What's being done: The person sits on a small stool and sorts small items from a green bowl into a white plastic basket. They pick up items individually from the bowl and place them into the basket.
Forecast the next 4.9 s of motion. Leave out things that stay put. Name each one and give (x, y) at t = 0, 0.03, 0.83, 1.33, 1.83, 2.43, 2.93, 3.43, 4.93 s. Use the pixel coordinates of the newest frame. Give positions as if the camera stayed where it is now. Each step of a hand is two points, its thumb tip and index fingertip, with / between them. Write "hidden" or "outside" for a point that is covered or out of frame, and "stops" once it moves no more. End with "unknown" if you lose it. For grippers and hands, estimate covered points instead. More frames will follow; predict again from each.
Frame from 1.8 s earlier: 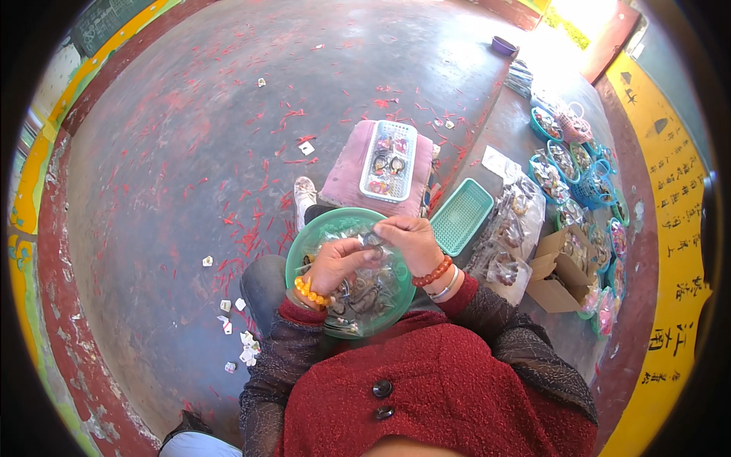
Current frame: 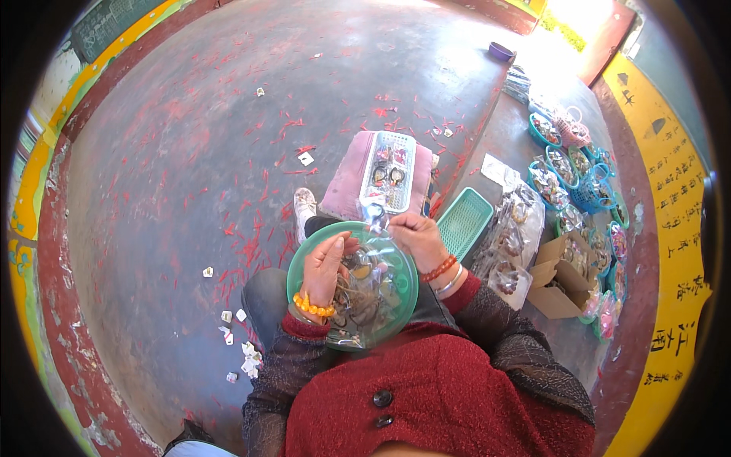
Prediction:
small clear plastic packet: (376, 217) (379, 211) (385, 184) (391, 172) hidden hidden hidden hidden hidden
small clear plastic packet: hidden hidden hidden hidden hidden hidden (364, 261) (354, 264) (398, 179)
left hand: (340, 241)/(352, 237) (339, 241)/(351, 237) (346, 244)/(358, 242) (335, 245)/(348, 241) (280, 237)/(301, 229) (300, 236)/(322, 231) (311, 237)/(328, 230) (344, 243)/(355, 244) (342, 242)/(355, 241)
right hand: (392, 228)/(389, 227) (395, 222)/(392, 221) (384, 180)/(382, 186) (387, 175)/(386, 171) (376, 278)/(369, 267) (363, 321)/(349, 290) (380, 263)/(374, 255) (367, 266)/(364, 261) (403, 182)/(404, 183)

